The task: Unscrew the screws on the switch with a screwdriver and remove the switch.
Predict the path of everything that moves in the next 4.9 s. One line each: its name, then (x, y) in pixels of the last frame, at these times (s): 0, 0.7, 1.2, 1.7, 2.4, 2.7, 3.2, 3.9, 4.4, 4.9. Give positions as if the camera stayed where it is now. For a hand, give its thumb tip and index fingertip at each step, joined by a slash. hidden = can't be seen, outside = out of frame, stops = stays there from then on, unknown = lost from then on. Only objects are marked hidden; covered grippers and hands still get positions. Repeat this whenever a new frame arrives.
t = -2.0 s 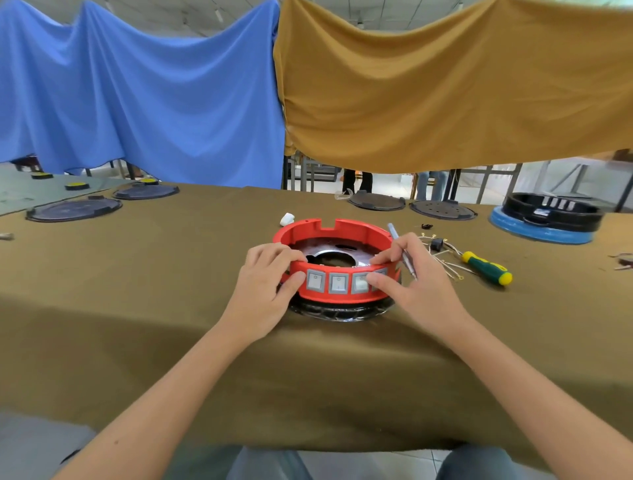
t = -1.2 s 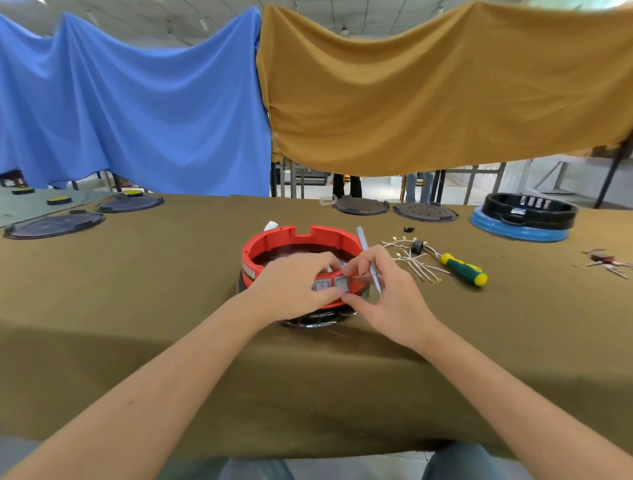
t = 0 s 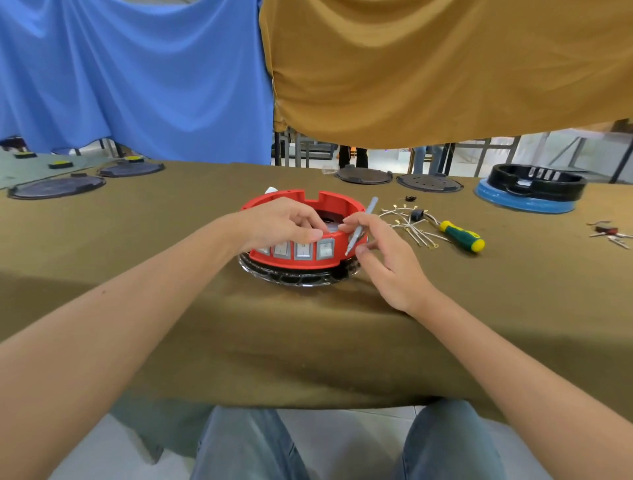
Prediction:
thin gray metal tool: (361, 225) (356, 208) (341, 205) (347, 213) (346, 213) (343, 209) (329, 210) (312, 207) (313, 211) (351, 208)
left hand: (323, 235)/(329, 237) (323, 232)/(331, 234) (324, 233)/(331, 233) (324, 233)/(330, 234) (324, 232)/(329, 233) (324, 232)/(332, 232) (336, 255)/(321, 234) (339, 251)/(314, 244) stops
right hand: (360, 246)/(345, 224) (337, 226)/(341, 209) (328, 228)/(326, 222) (331, 230)/(327, 227) (328, 227)/(325, 223) (325, 225)/(322, 221) (315, 228)/(317, 225) (307, 228)/(306, 223) (309, 230)/(308, 226) (335, 227)/(341, 221)

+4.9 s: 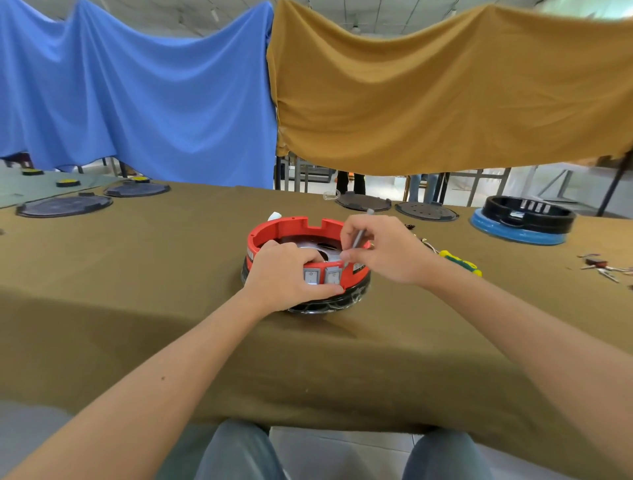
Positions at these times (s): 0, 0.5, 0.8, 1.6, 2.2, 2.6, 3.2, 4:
thin gray metal tool: (357, 239) (354, 239) (349, 238) (348, 229) (324, 239) (332, 237) (321, 236) (349, 239)
right hand: (341, 255)/(347, 251) (339, 255)/(339, 250) (334, 252)/(330, 247) (332, 243)/(326, 236) (315, 255)/(310, 250) (318, 253)/(324, 246) (318, 254)/(320, 245) (336, 256)/(341, 249)

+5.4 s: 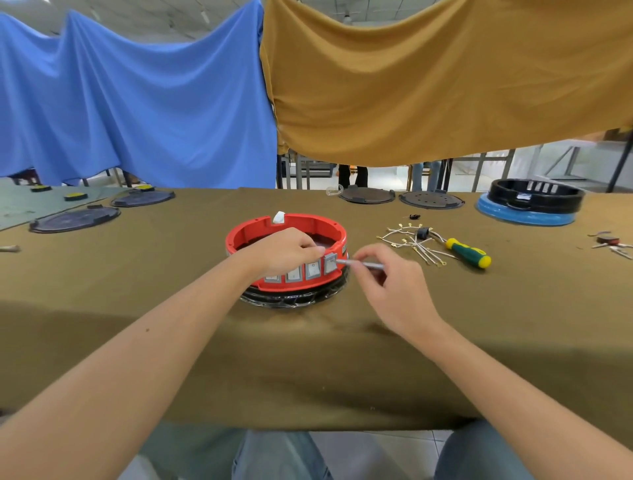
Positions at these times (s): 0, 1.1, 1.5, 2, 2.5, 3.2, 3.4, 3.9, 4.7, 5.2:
round red and black appliance housing: (287, 259) (286, 260) (286, 260) (286, 261) (286, 260) (287, 260) (287, 260) (271, 260) (268, 263) (264, 265)
thin gray metal tool: (366, 264) (323, 231) (324, 236) (323, 247) (321, 240) (323, 242) (319, 241) (356, 257) (329, 278) (326, 278)
left hand: (324, 247)/(317, 264) (318, 244)/(307, 268) (317, 246)/(312, 264) (317, 242)/(305, 270) (316, 247)/(310, 269) (315, 258)/(311, 264) (315, 258)/(317, 260) (314, 253)/(305, 266) (311, 253)/(304, 264) (312, 255)/(307, 270)
right hand: (353, 262)/(352, 264) (304, 211)/(323, 220) (304, 216)/(320, 224) (305, 238)/(323, 244) (305, 225)/(321, 227) (310, 237)/(323, 238) (303, 240)/(316, 237) (357, 252)/(345, 255) (328, 281)/(326, 264) (310, 305)/(314, 274)

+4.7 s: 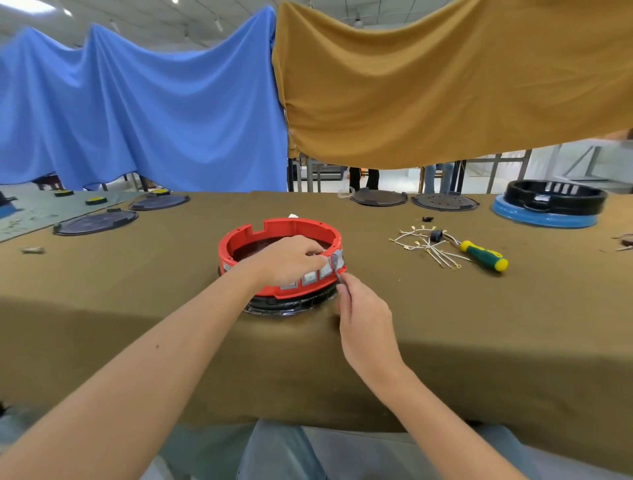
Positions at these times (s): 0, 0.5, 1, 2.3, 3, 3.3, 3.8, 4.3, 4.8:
thin gray metal tool: (341, 280) (338, 280) (335, 280) hidden hidden hidden hidden hidden (377, 256)
right hand: (340, 283)/(338, 266) (322, 307)/(326, 276) (334, 304)/(332, 295) (309, 312)/(333, 277) (309, 306)/(330, 271) (303, 300)/(329, 265) (325, 290)/(334, 270) (315, 301)/(329, 262) (365, 251)/(359, 246)

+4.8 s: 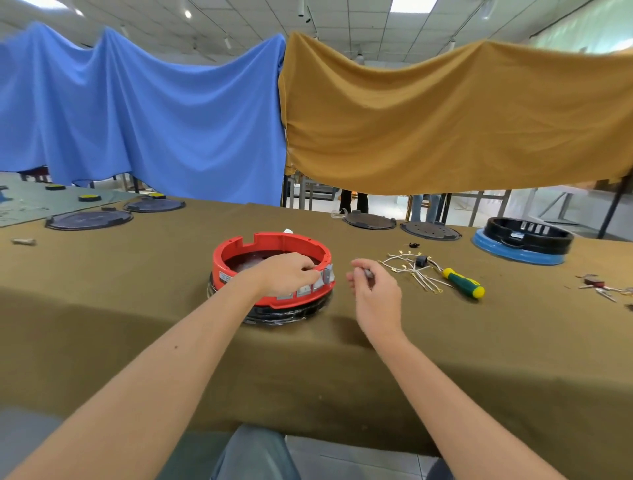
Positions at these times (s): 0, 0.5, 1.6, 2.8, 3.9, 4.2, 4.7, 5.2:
round red and black appliance housing: (272, 277) (271, 277) (289, 272) (305, 267) stops
thin gray metal tool: (368, 274) (337, 258) (406, 263) (345, 243) (332, 243) stops
gray square switch: (327, 274) (329, 274) (399, 274) stops
left hand: (315, 271)/(302, 285) (318, 272)/(303, 285) (325, 271)/(323, 274) (324, 275)/(317, 265) stops
right hand: (357, 269)/(352, 263) (321, 280)/(335, 269) (400, 269)/(407, 276) (343, 239)/(341, 243) (324, 237)/(329, 245) (329, 240)/(332, 245) (324, 237)/(327, 245) (324, 236)/(325, 243)

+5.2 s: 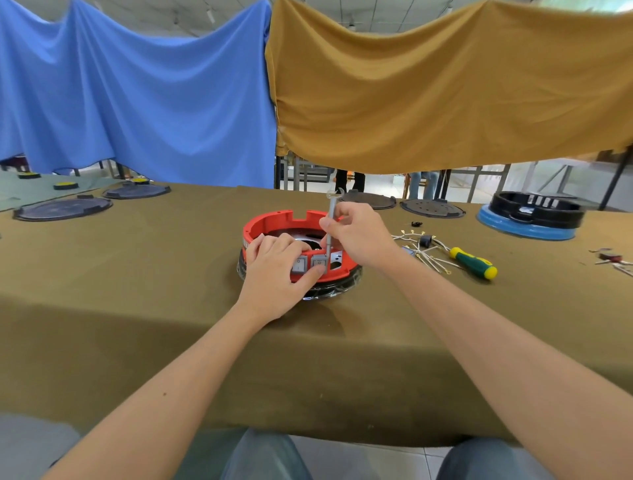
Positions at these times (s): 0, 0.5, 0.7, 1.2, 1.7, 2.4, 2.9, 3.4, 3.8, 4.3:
thin gray metal tool: (330, 229) (318, 231) (315, 230) (315, 232) (310, 226) (335, 223) (330, 226) (331, 231) stops
right hand: (320, 216)/(321, 224) (311, 224)/(314, 229) (303, 220)/(310, 227) (305, 223)/(309, 229) (299, 216)/(312, 227) (328, 214)/(330, 221) (322, 214)/(325, 220) (323, 220)/(324, 227) (318, 217)/(321, 224) (322, 215)/(322, 225)

